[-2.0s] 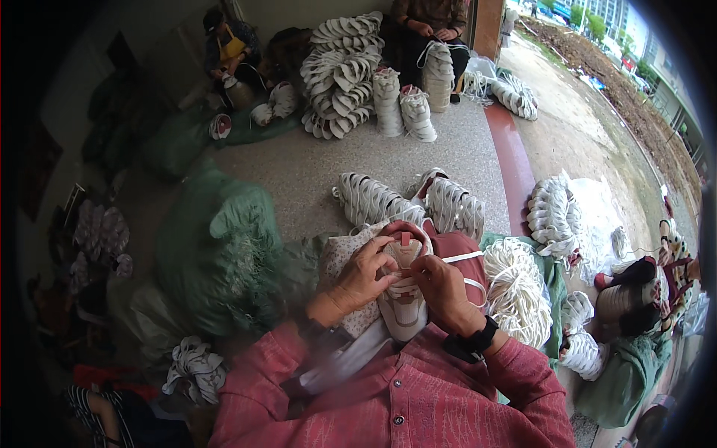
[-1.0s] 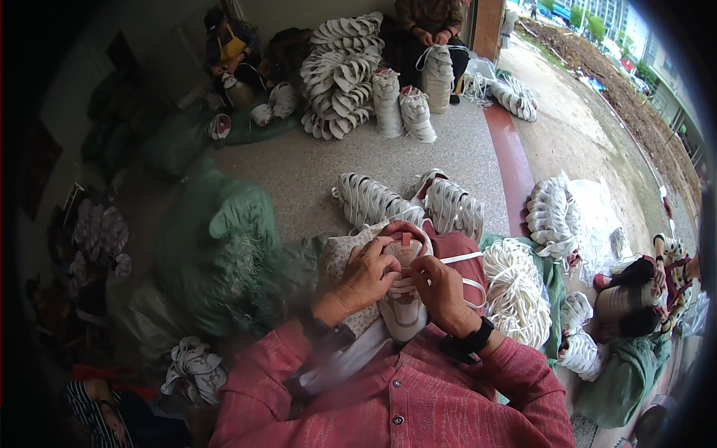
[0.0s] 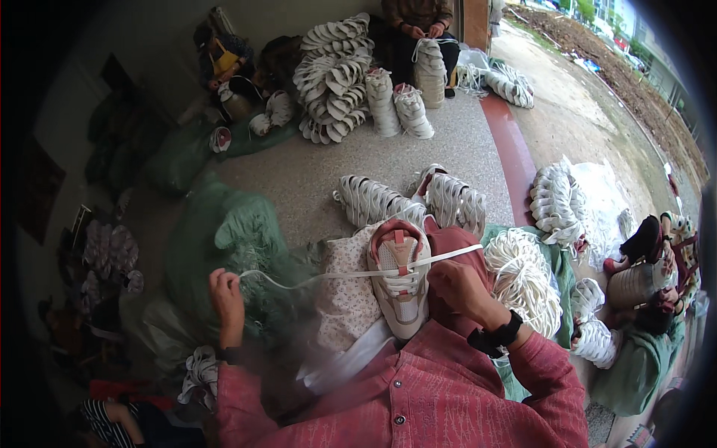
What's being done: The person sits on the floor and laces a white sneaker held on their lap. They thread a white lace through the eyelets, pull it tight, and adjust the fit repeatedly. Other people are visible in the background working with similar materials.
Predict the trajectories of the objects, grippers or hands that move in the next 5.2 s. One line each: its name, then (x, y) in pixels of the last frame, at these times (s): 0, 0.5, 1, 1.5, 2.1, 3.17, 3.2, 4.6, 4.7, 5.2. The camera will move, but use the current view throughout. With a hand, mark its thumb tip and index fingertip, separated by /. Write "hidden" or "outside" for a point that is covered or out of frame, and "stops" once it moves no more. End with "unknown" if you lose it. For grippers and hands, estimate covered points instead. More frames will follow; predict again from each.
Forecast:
white shoelace: (370, 273) (399, 271) (403, 269) (409, 266) (383, 269) (402, 270) (403, 270) (416, 275) (416, 274) (422, 276)
left hand: (237, 280)/(234, 277) (391, 277)/(384, 267) (399, 273)/(392, 270) (382, 287)/(384, 281) (299, 269)/(301, 252) (269, 259)/(267, 247) (265, 255)/(261, 243) (413, 267)/(414, 263) stops
right hand: (431, 280)/(432, 280) (418, 279)/(419, 272) (415, 280)/(416, 272) (418, 295)/(415, 289) (441, 254)/(433, 255) (558, 250)/(554, 246) (565, 254)/(561, 248) (431, 267)/(430, 275) (428, 269)/(430, 275) (428, 267)/(421, 250)

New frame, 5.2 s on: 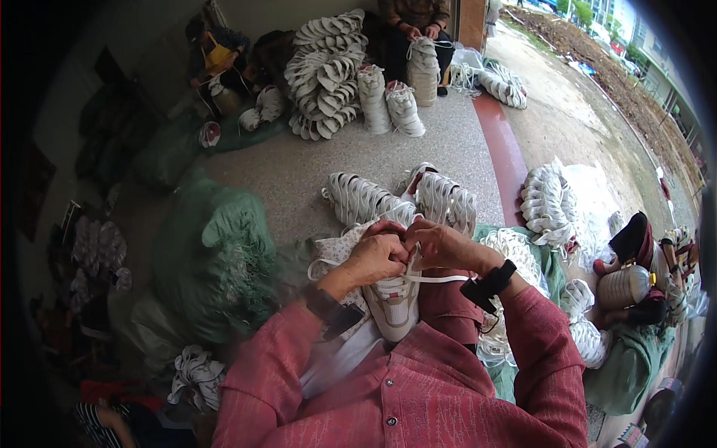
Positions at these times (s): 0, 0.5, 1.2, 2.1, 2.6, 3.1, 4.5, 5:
white shoelace: (412, 278) (410, 268) (362, 261) (391, 265) (357, 267) (360, 269) (399, 280) (399, 279)
left hand: (402, 270)/(404, 262) (383, 246)/(381, 243) (264, 251)/(263, 245) (372, 266)/(374, 249) (239, 275)/(246, 261) (247, 298)/(252, 285) (403, 268)/(405, 261) (401, 263)/(402, 260)
right hand: (418, 269)/(411, 251) (416, 266)/(414, 253) (424, 267)/(420, 257) (424, 288)/(428, 284) (423, 268)/(423, 257) (425, 261)/(433, 257) (424, 262)/(429, 261) (426, 271)/(415, 245)

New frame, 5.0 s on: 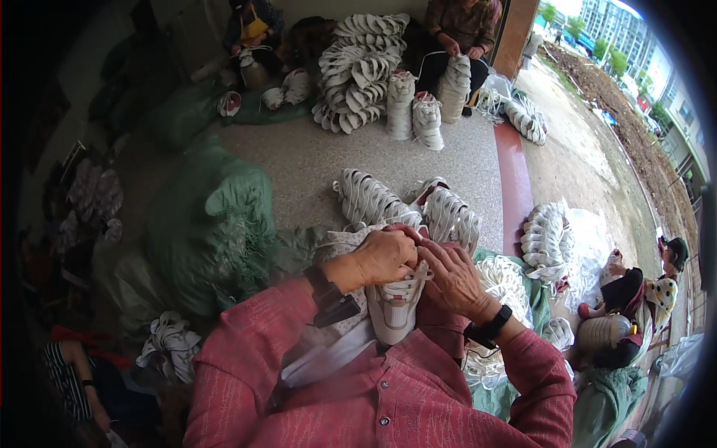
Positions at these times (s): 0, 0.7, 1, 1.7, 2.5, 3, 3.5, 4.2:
white shoelace: (403, 284) (378, 279) (377, 273) (352, 278) (386, 275) (390, 278) (387, 277) (424, 289)
left hand: (407, 269)/(409, 266) (370, 307)/(377, 313) (314, 260)/(331, 259) (192, 257)/(197, 249) (375, 274)/(370, 274) (379, 272)/(372, 274) (382, 270)/(384, 253) (363, 283)/(372, 269)
right hand: (430, 281)/(426, 254) (438, 286)/(426, 263) (429, 280)/(425, 273) (423, 259)/(424, 251) (410, 265)/(413, 259) (408, 263)/(417, 260) (408, 258)/(415, 251) (517, 261)/(518, 254)

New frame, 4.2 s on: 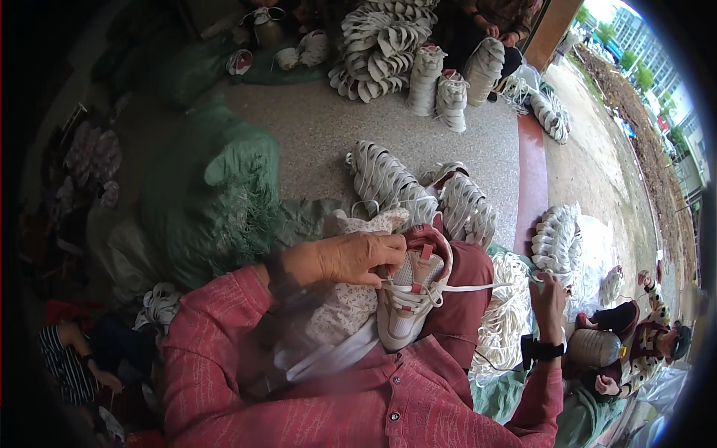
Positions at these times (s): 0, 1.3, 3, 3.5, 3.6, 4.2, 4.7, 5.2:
white shoelace: (437, 289) (415, 298) (413, 271) (421, 275) (428, 284) (431, 295) (433, 270) (449, 264)
left hand: (378, 283)/(390, 271) (397, 302)/(395, 284) (413, 258)/(414, 251) (414, 258)/(410, 250) (419, 270)/(413, 258) (450, 268)/(455, 271) (456, 251)/(455, 256) (449, 270)/(451, 270)
right hand: (537, 276)/(539, 269) (449, 260)/(442, 257) (443, 268)/(443, 255) (468, 267)/(461, 272) (461, 285)/(458, 292) (454, 232)/(434, 248) (417, 290)/(408, 290) (469, 252)/(451, 249)

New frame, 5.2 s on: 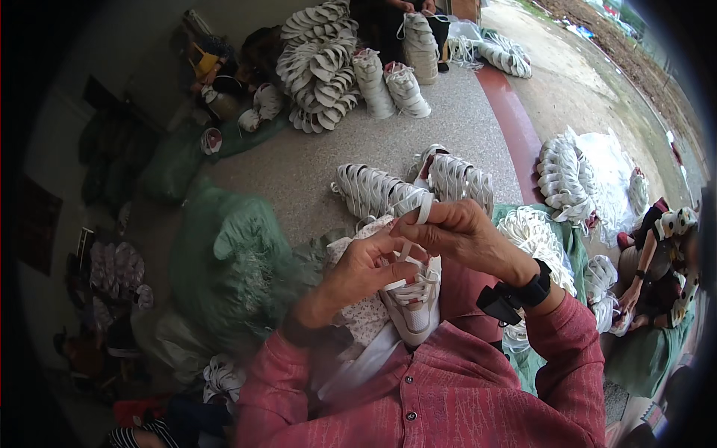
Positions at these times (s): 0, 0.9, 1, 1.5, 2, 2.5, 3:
white shoelace: (408, 252) (406, 264) (405, 266) (406, 271) (407, 274) (425, 274) (423, 277)
left hand: (411, 257)/(419, 256) (270, 259)/(290, 232) (272, 265)/(286, 244) (276, 280)/(279, 261) (268, 285)/(275, 263) (414, 261)/(418, 251) (423, 266)/(424, 260)
right hand: (414, 235)/(402, 238) (483, 211)/(476, 223) (496, 215)/(491, 228) (510, 230)/(506, 229) (517, 227)/(510, 229) (443, 267)/(437, 274) (441, 264)/(435, 270)

